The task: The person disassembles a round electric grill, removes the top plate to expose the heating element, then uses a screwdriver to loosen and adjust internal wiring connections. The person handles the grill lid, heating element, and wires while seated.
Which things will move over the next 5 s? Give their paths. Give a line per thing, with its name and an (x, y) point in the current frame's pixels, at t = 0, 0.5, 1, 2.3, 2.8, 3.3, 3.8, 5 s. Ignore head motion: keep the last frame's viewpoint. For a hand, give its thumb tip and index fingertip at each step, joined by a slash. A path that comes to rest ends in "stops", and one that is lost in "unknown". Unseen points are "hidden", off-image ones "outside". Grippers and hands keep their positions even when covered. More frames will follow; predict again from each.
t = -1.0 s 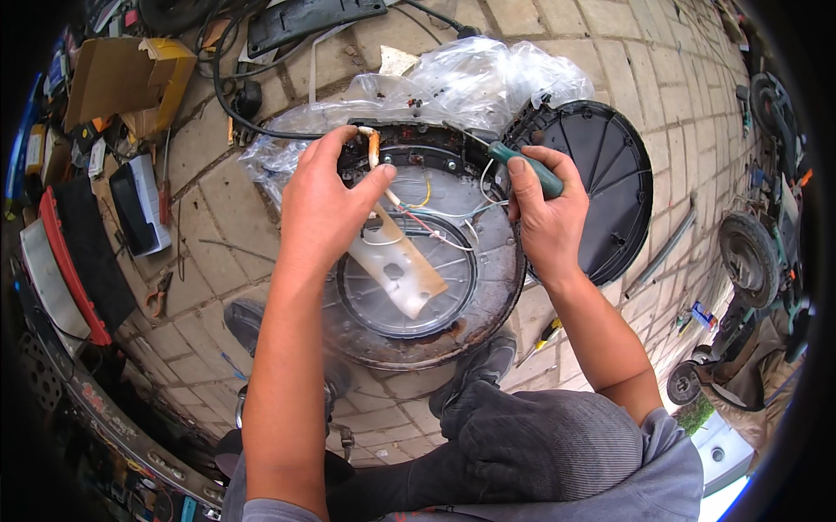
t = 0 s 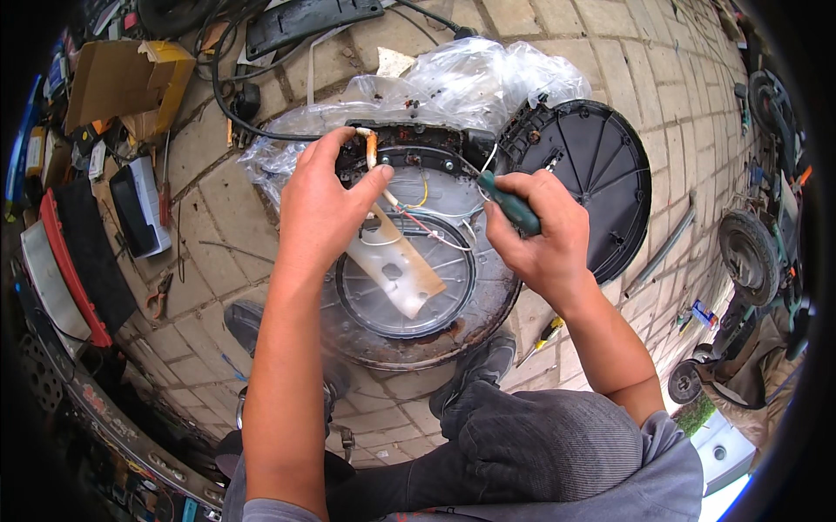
green-handled screwdriver: (494, 191) (493, 180) (480, 179) (468, 175) (481, 174) (477, 174) (471, 173) (461, 170)
right hand: (491, 206)/(500, 183) (488, 197)/(499, 172) (485, 209)/(480, 185) (470, 198)/(478, 175) (483, 198)/(490, 174) (483, 199)/(484, 174) (478, 200)/(475, 178) (466, 191)/(469, 166)

